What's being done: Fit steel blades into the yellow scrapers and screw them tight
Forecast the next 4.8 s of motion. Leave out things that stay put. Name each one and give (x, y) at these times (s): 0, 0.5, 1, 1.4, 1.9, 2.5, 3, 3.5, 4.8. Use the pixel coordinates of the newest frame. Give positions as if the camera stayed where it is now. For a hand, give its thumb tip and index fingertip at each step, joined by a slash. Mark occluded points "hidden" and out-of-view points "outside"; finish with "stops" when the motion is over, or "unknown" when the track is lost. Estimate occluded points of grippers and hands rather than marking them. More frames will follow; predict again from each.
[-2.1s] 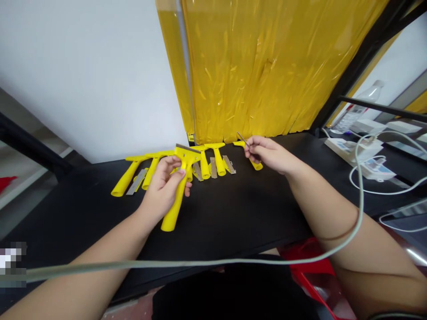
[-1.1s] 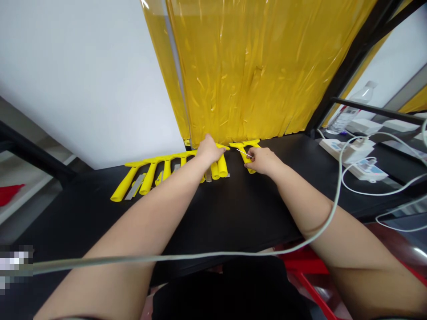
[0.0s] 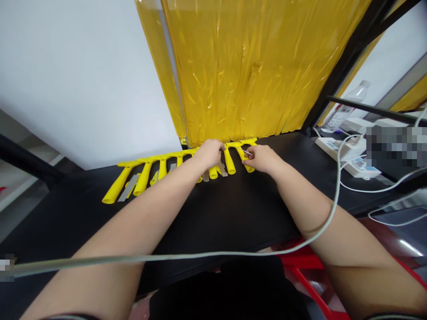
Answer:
yellow scraper: (213, 172) (213, 172) (213, 172) (205, 166) (202, 158) (182, 160) (163, 179) (167, 180) (170, 182)
small screwdriver: (248, 153) (230, 162) (215, 165) (208, 170) (213, 162) (227, 162) (224, 190) (226, 203) (226, 203)
left hand: (218, 151)/(224, 150) (198, 189)/(204, 189) (198, 187)/(203, 181) (198, 189)/(202, 185) (199, 189)/(203, 187) (199, 179)/(200, 170) (179, 168)/(183, 169) (183, 172)/(187, 172) (186, 173)/(190, 173)
right hand: (244, 161)/(246, 158) (230, 169)/(232, 167) (214, 170)/(216, 167) (208, 175)/(210, 163) (213, 168)/(214, 161) (217, 169)/(221, 161) (228, 193)/(228, 196) (221, 179)/(220, 177) (226, 177)/(223, 172)

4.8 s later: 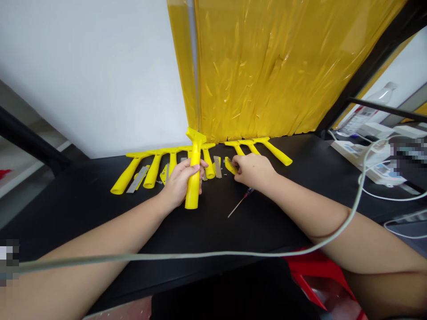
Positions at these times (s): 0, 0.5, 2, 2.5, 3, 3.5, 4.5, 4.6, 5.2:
yellow scraper: (194, 171) (194, 172) (197, 192) (204, 175) (210, 175) (209, 175) (207, 176) (207, 176) (204, 169)
steel blade: (234, 164) (236, 149) (238, 154) (238, 160) (229, 174) (227, 172) (223, 173) (223, 173) (217, 167)
yellow clamp plate: (230, 165) (230, 165) (230, 165) (230, 165) hidden hidden (234, 159) (234, 154) (242, 158)
left hand: (202, 166)/(205, 167) (201, 167)/(207, 166) (211, 173)/(214, 174) (214, 179)/(220, 171) (213, 186)/(225, 178) (212, 185)/(225, 175) (209, 183)/(220, 174) (209, 183)/(220, 174) (204, 178)/(214, 169)
right hand: (238, 175)/(235, 169) (246, 157)/(244, 153) (241, 148)/(244, 139) (237, 152)/(236, 142) (223, 170)/(225, 159) (225, 164)/(228, 164) (240, 161)/(237, 159) (244, 155)/(241, 152) (235, 154)/(236, 147)

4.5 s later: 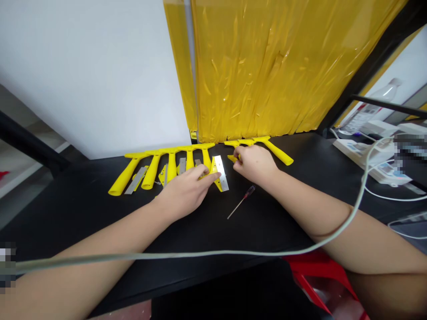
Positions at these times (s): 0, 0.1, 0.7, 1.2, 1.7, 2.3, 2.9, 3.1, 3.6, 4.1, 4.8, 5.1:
yellow scraper: (206, 176) (206, 176) (203, 169) (207, 172) (215, 178) (211, 174) (215, 174) (211, 176) (212, 176) (206, 167) (193, 152) (195, 153)
steel blade: (221, 173) (221, 173) (215, 167) (216, 169) (219, 172) (223, 174) (228, 175) (228, 173) (228, 172) (219, 164) (203, 146) (205, 148)
yellow clamp plate: (233, 159) (233, 154) (241, 158) (249, 155) (224, 172) (223, 174) (223, 174) (223, 174) (223, 173) (214, 165) (199, 148) (201, 150)
left hand: (208, 184)/(219, 174) (208, 184)/(219, 174) (202, 178)/(213, 169) (203, 179)/(215, 171) (207, 182)/(219, 174) (210, 183)/(219, 177) (210, 184)/(222, 177) (210, 184)/(222, 179) (211, 184)/(222, 178) (205, 176)/(213, 168) (190, 160)/(195, 155) (193, 162)/(197, 157)
right hand: (240, 161)/(237, 158) (243, 154)/(240, 152) (234, 154)/(235, 146) (239, 143)/(240, 142) (220, 173)/(225, 165) (217, 176)/(226, 166) (218, 171)/(225, 167) (221, 168)/(226, 167) (222, 168)/(227, 166) (235, 160)/(231, 160) (226, 169)/(227, 171) (227, 168)/(224, 170)

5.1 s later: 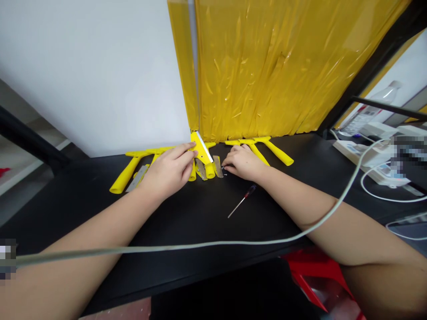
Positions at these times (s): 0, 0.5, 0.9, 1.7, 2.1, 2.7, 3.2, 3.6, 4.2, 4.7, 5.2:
yellow scraper: (195, 152) (195, 153) (207, 168) (213, 178) (213, 180) (214, 177) (209, 170) (209, 166) (206, 162) (208, 165) (205, 165)
steel blade: (205, 147) (205, 147) (220, 167) (228, 185) (229, 185) (227, 179) (221, 168) (220, 165) (217, 160) (220, 159) (222, 160)
yellow clamp plate: (201, 149) (201, 150) (215, 168) (222, 183) (224, 184) (222, 178) (216, 170) (216, 167) (213, 162) (215, 164) (217, 161)
left hand: (193, 160)/(197, 156) (193, 163)/(199, 158) (202, 178)/(209, 176) (209, 186)/(216, 183) (210, 188)/(219, 184) (209, 186)/(218, 182) (203, 179)/(212, 176) (203, 176)/(212, 174) (203, 173)/(209, 170) (204, 176)/(215, 173) (203, 175)/(217, 169)
right hand: (226, 167)/(224, 169) (233, 169)/(234, 173) (230, 165)/(229, 166) (226, 171)/(223, 173) (224, 171)/(225, 171) (230, 171)/(231, 167) (230, 204)/(226, 204) (226, 212)/(222, 215) (228, 200)/(227, 205) (220, 173)/(220, 172) (233, 155)/(234, 153)

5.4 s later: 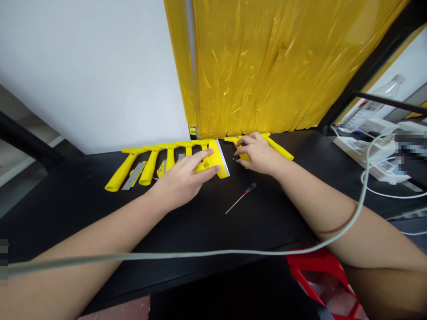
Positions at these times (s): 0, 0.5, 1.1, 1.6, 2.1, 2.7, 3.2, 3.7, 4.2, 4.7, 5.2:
yellow scraper: (203, 164) (200, 186) (194, 190) (190, 188) (187, 186) (188, 186) (189, 187) (191, 189) (192, 191) (190, 188) (187, 178)
small screwdriver: (241, 198) (241, 198) (241, 198) (241, 198) (241, 198) (241, 198) (241, 198) (241, 198) (241, 198) (241, 198) (236, 148)
steel blade: (223, 157) (224, 146) (217, 149) (218, 148) (215, 147) (213, 146) (212, 147) (212, 147) (218, 149) (211, 145) (197, 137)
yellow clamp plate: (218, 160) (219, 154) (215, 156) (216, 155) (213, 154) (211, 153) (210, 154) (210, 154) (215, 156) (209, 152) (197, 143)
small screw: hidden hidden hidden hidden (234, 145) (232, 154) (230, 152) (222, 160) (224, 162) (218, 156) (207, 145)
left hand: (203, 174)/(218, 171) (213, 169)/(208, 162) (207, 165)/(202, 159) (204, 168)/(202, 158) (201, 168)/(200, 155) (202, 165)/(197, 157) (203, 164)/(198, 157) (207, 166)/(200, 159) (209, 167)/(202, 161) (205, 163)/(197, 157) (195, 156)/(186, 150)
right hand: (238, 159)/(235, 157) (236, 159)/(232, 163) (235, 160)/(235, 164) (235, 156)/(235, 157) (237, 146)/(234, 147) (234, 145)/(231, 141) (230, 152)/(241, 150) (224, 163)/(224, 161) (222, 167)/(229, 157) (252, 197)/(247, 196) (237, 154)/(238, 150)

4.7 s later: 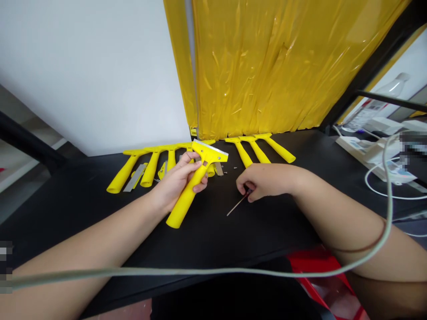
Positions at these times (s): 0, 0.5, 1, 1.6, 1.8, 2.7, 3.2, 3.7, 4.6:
yellow scraper: (190, 189) (187, 180) (188, 180) (188, 181) (188, 182) (187, 183) (188, 184) (187, 182) (188, 186)
small screwdriver: (242, 199) (236, 149) (236, 152) (236, 152) (236, 152) (235, 151) (234, 153) (230, 152) (231, 151)
steel blade: (211, 147) (198, 138) (199, 140) (199, 140) (200, 141) (200, 143) (201, 142) (197, 138) (197, 144)
yellow clamp plate: (209, 153) (197, 145) (198, 146) (198, 147) (199, 148) (199, 149) (200, 149) (197, 145) (196, 150)
small screw: (219, 157) (207, 147) (209, 150) (209, 151) (209, 151) (210, 152) (208, 153) hidden hidden
left hand: (205, 165)/(197, 158) (196, 157)/(186, 151) (196, 158)/(188, 152) (197, 159)/(188, 153) (197, 159)/(189, 153) (197, 159)/(190, 153) (199, 158)/(190, 154) (200, 159)/(189, 157) (202, 166)/(189, 162)
right hand: (253, 198)/(248, 197) (237, 155)/(239, 151) (238, 157)/(242, 154) (238, 158)/(241, 154) (238, 157)/(241, 154) (238, 157)/(244, 154) (237, 158)/(239, 157) (231, 157)/(234, 154) (231, 153)/(237, 152)

